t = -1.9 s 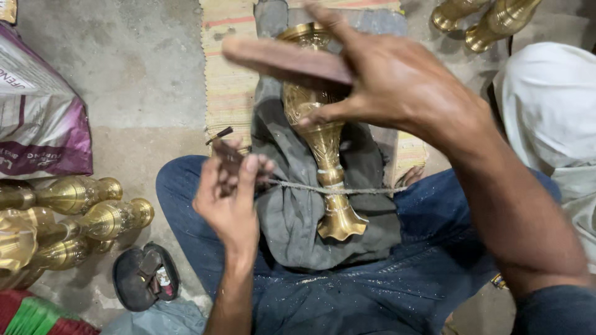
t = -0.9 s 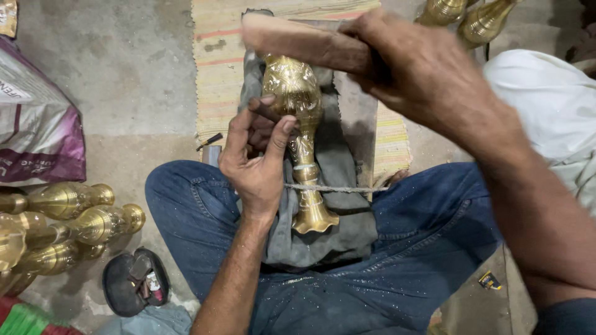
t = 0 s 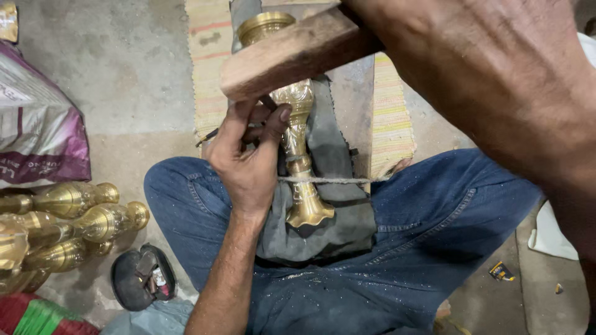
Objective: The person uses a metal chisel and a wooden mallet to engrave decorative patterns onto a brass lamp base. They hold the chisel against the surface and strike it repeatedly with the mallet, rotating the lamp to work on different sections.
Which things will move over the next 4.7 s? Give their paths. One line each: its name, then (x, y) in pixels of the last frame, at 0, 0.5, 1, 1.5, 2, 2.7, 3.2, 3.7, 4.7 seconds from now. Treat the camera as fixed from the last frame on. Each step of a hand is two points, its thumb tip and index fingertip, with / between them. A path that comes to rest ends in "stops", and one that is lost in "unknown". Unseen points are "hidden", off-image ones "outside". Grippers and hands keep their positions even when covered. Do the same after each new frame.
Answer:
wooden mallet block: (331, 39) (309, 43) (295, 22) (307, 64) (302, 64) (290, 51) (289, 54) (327, 87) (312, 94)
metal chisel: (271, 104) (266, 104) (258, 105) (260, 119) (258, 118) (256, 115) (255, 117) hidden hidden
left hand: (282, 112)/(259, 83) (282, 112)/(259, 94) (276, 118)/(254, 97) (271, 122)/(251, 108) (264, 122)/(243, 109) (271, 128)/(249, 106) (271, 129)/(250, 110) (277, 139)/(258, 119) (266, 143)/(254, 134)
right hand: (370, 45)/(385, 16) (362, 27)/outside (348, 28)/(355, 9) (345, 45)/(346, 12) (362, 42)/(350, 14) (353, 48)/(358, 8) (365, 42)/(367, 17) (364, 58)/(372, 29) (363, 92)/(377, 49)

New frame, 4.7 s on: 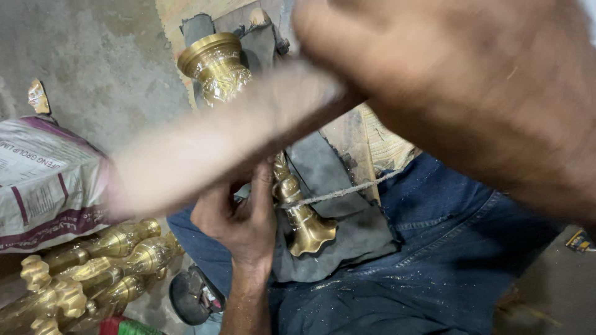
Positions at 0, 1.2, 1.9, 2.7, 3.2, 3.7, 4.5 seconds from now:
wooden mallet block: (270, 116) (258, 82) (318, 112) (357, 38) (259, 70) (293, 38) (294, 25)
metal chisel: hidden (256, 171) (262, 164) (268, 156) (239, 202) (262, 188) (284, 143)
engraved brass lamp base: (261, 141) (261, 141) (261, 141) (261, 141) (283, 137) (282, 137) (282, 127)
left hand: (263, 160)/(247, 155) (278, 167)/(252, 160) (270, 166)/(245, 156) (283, 159)/(262, 149) (253, 200)/(236, 192) (277, 187)/(260, 176) (284, 156)/(296, 137)
right hand: (330, 96)/(330, 43) (350, 111)/(356, 58) (379, 86)/(377, 50) (380, 91)/(378, 23) (275, 121)/(244, 10) (304, 111)/outside (290, 96)/outside

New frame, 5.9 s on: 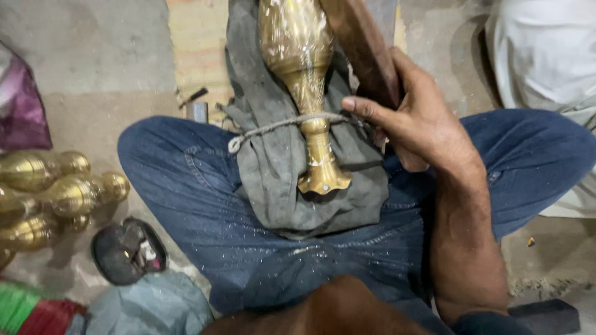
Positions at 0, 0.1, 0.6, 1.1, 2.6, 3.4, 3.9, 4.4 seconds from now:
wooden mallet block: (377, 70) (375, 69) (303, 0) outside (365, 77) (349, 61) (344, 70) (353, 77)
metal chisel: (335, 270) (339, 288) (257, 133) (279, 146) (290, 138) (288, 129) (287, 134) (290, 134)
right hand: (348, 107)/(363, 79) (349, 106)/(364, 81) (308, 81)/outside (305, 70)/outside (383, 111)/(376, 47) (384, 44)/(397, 22) (372, 70)/(393, 34) (389, 69)/(402, 35)

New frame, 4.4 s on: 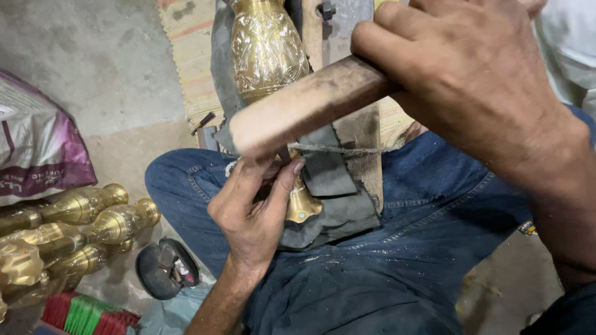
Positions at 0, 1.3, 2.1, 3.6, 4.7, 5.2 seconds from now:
wooden mallet block: (335, 93) (340, 97) (380, 47) (348, 78) (360, 84) (354, 68)
metal chisel: (284, 154) (288, 153) (288, 144) (288, 150) (293, 138) (299, 135)
left hand: (296, 164)/(275, 141) (298, 166)/(278, 143) (298, 166)/(280, 141) (294, 170)/(283, 140) (303, 162)/(285, 134) (311, 160)/(293, 136)
right hand: (373, 79)/(377, 46) (375, 93)/(379, 54) (374, 91)/(374, 37) (378, 82)/(382, 44) (381, 99)/(376, 58) (378, 80)/(382, 46)

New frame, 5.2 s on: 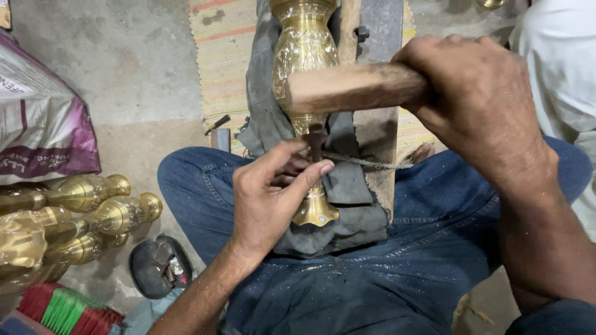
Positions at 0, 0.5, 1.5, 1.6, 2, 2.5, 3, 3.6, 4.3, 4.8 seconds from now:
wooden mallet block: (377, 87) (402, 66) (367, 107) (395, 72) (366, 104) (394, 81) (392, 71) (389, 72) (402, 64) (370, 108)
right hand: (399, 100)/(407, 69) (398, 106)/(411, 82) (388, 116)/(401, 88) (388, 116)/(402, 92) (391, 115)/(400, 94) (386, 118)/(401, 92) (384, 117)/(398, 95) (385, 117)/(400, 88) (384, 115)/(398, 77) (396, 114)/(408, 85)

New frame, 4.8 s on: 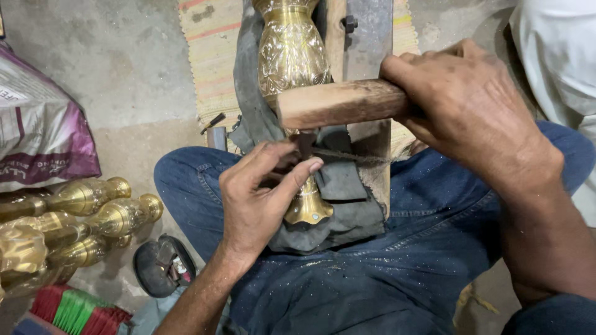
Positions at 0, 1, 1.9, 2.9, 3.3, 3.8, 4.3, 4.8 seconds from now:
wooden mallet block: (363, 100) (397, 56) (357, 225) (413, 84) (415, 86) (459, 65) (423, 83) (454, 81)
metal chisel: (305, 146) (314, 145) (312, 131) (331, 130) (331, 130) (330, 134) (328, 139) (324, 142)
left hand: (314, 168)/(300, 147) (319, 172)/(305, 144) (319, 157)/(313, 125) (332, 160)/(326, 126) (331, 159)/(324, 126) (330, 161)/(324, 128) (325, 163)/(320, 130) (323, 166)/(317, 135)
right hand: (390, 106)/(402, 75) (396, 109)/(409, 85) (370, 215)/(353, 196) (418, 99)/(428, 65) (427, 106)/(438, 87) (417, 114)/(435, 83) (427, 116)/(435, 93) (423, 105)/(434, 93)

